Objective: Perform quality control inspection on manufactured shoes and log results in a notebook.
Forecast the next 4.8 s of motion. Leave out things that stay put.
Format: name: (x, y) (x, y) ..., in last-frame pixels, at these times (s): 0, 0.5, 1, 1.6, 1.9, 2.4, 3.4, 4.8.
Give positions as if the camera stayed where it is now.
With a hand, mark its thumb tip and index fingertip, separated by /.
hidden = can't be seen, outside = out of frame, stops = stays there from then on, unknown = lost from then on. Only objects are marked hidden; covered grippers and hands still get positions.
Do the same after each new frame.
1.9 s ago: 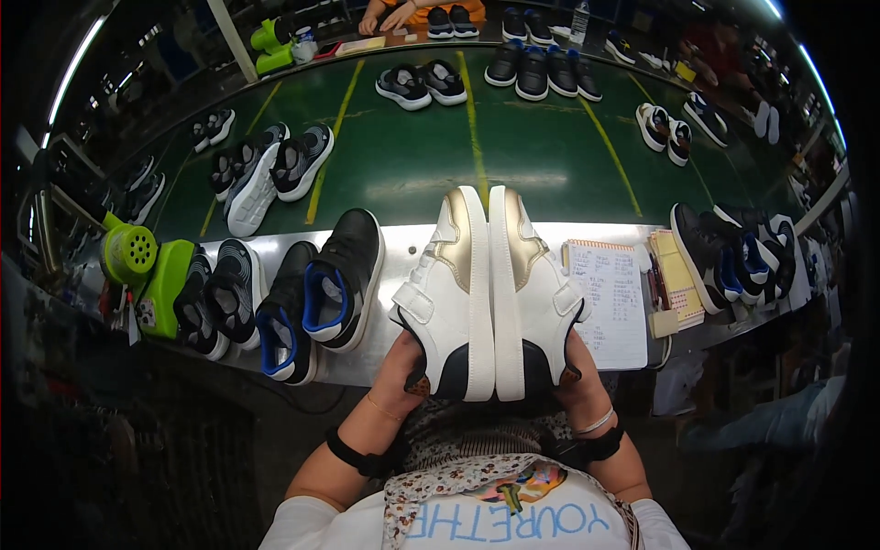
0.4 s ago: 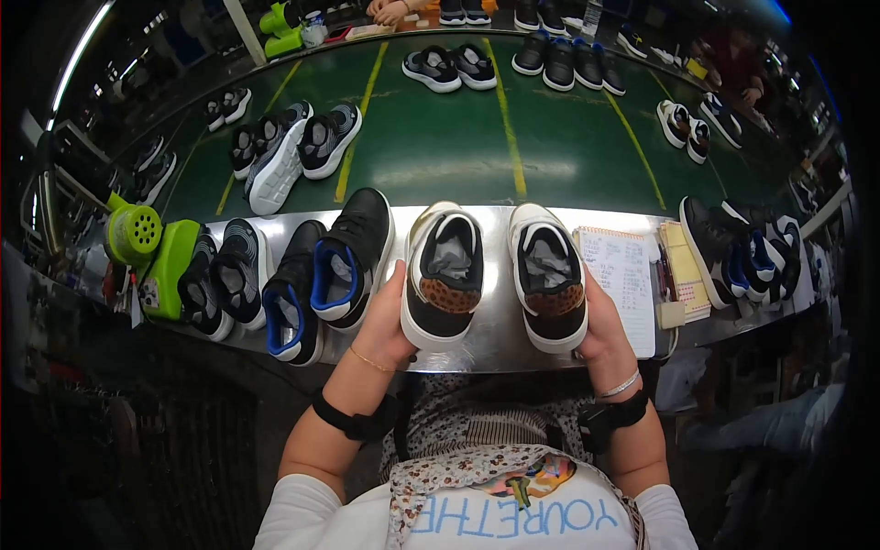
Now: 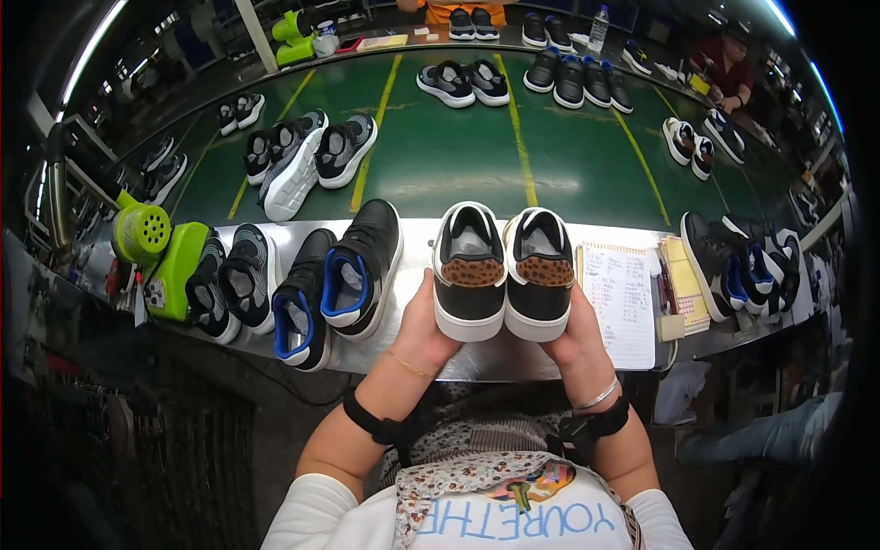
white and gold sneaker: (469, 271) (457, 287) (503, 217) (636, 125) stops
white and gold sneaker: (538, 274) (511, 281) (561, 199) (662, 143) stops
black sneaker with blue lining: (303, 300) (303, 300) (303, 300) (327, 308) (334, 295) (416, 277) (382, 285) (469, 241)
black sneaker with blue lining: (360, 269) (360, 269) (360, 269) (376, 271) (420, 254) (496, 276) (493, 284) (517, 209)
left hand: (430, 269)/(468, 257) (431, 314)/(426, 286) (258, 336)/(248, 317) (319, 342)/(300, 301) (321, 333)/(321, 300) (380, 306)/(412, 284) (343, 273)/(374, 265) (331, 325)/(331, 312)
right hand: (563, 269)/(534, 260) (531, 298)/(545, 266) (538, 284)/(549, 245) (387, 295)/(404, 254) (436, 285)/(429, 258) (504, 310)/(485, 285) (503, 271)/(479, 268) (484, 303)/(495, 263)

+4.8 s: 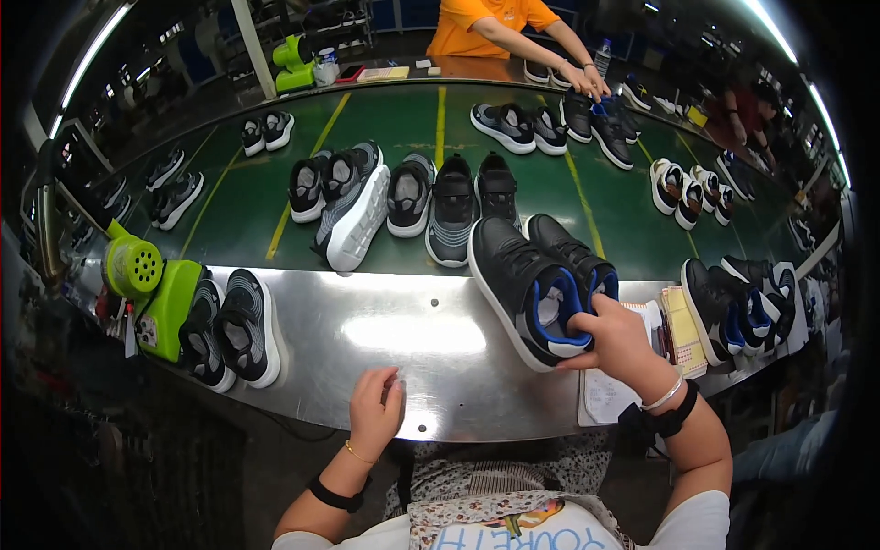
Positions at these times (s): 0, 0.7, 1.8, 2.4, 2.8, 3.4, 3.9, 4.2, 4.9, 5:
black sneaker with blue lining: (523, 296) (619, 179) stops
black sneaker with blue lining: (575, 268) (654, 204) stops
black and gray striped sneaker: (496, 190) (497, 212) (421, 341) (383, 338) (383, 338) (383, 338) (383, 338) (383, 338) (357, 344) (351, 341)
black and gray striped sneaker with red tag: (452, 212) (452, 212) (496, 340) (445, 344) stops
spiral notebook: (619, 374) (619, 374) (619, 374) (576, 355) (562, 358) (556, 353) (568, 348) (558, 344) stops
small beige block: (691, 378) (691, 378) (691, 378) (691, 378) (691, 378) (634, 382) (617, 379) (555, 397) (493, 402) (493, 402)
left hand: (398, 386)/(397, 372) (399, 391)/(396, 380) (376, 380)/(372, 361) (337, 351)/(338, 337) (420, 421)/(429, 407) (523, 425)/(541, 406) (532, 420)/(546, 401) (456, 463)/(461, 454) (364, 326)/(365, 306) (364, 310)/(365, 296)
right hand: (567, 364)/(578, 327) (487, 185)/(491, 163) (461, 405)/(450, 399) (623, 267)/(627, 269) (612, 321)/(611, 297) (628, 400)/(638, 378) (601, 393)/(625, 373) (552, 400)/(565, 374) (362, 407)/(352, 380) (358, 401)/(345, 372)

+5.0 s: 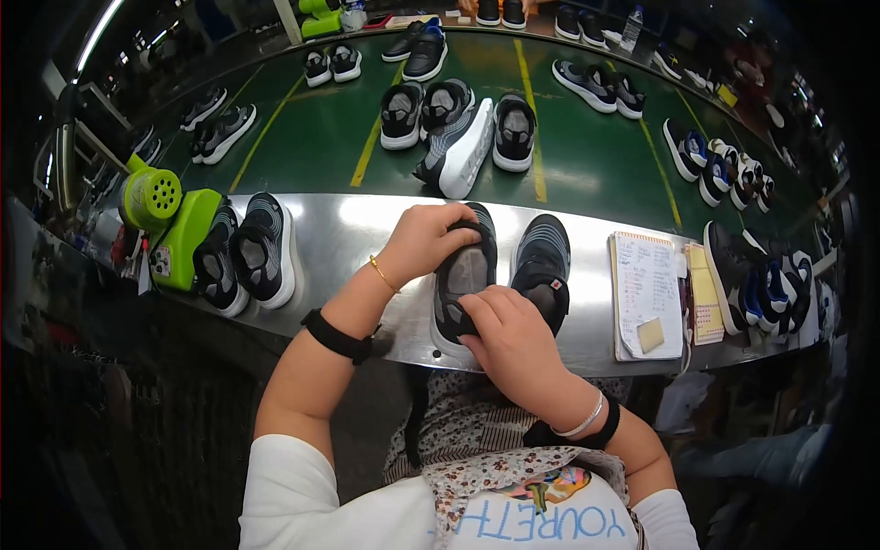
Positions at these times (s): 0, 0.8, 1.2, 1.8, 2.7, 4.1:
black and gray striped sneaker: (465, 271) (441, 268) (425, 270) (425, 270) (425, 270) (355, 262)
black and gray striped sneaker with red tag: (540, 275) (540, 275) (515, 289) (498, 288) (485, 287) (549, 279)
left hand: (474, 238)/(474, 224) (459, 233)/(461, 230) (497, 295)/(504, 254) (500, 237)/(506, 215) (468, 273)/(473, 252) (352, 286)/(393, 269)
right hand: (471, 341)/(466, 306) (453, 340)/(451, 306) (526, 298)/(549, 271) (527, 244)/(540, 224) (497, 284)/(518, 256) (551, 307)/(522, 281)

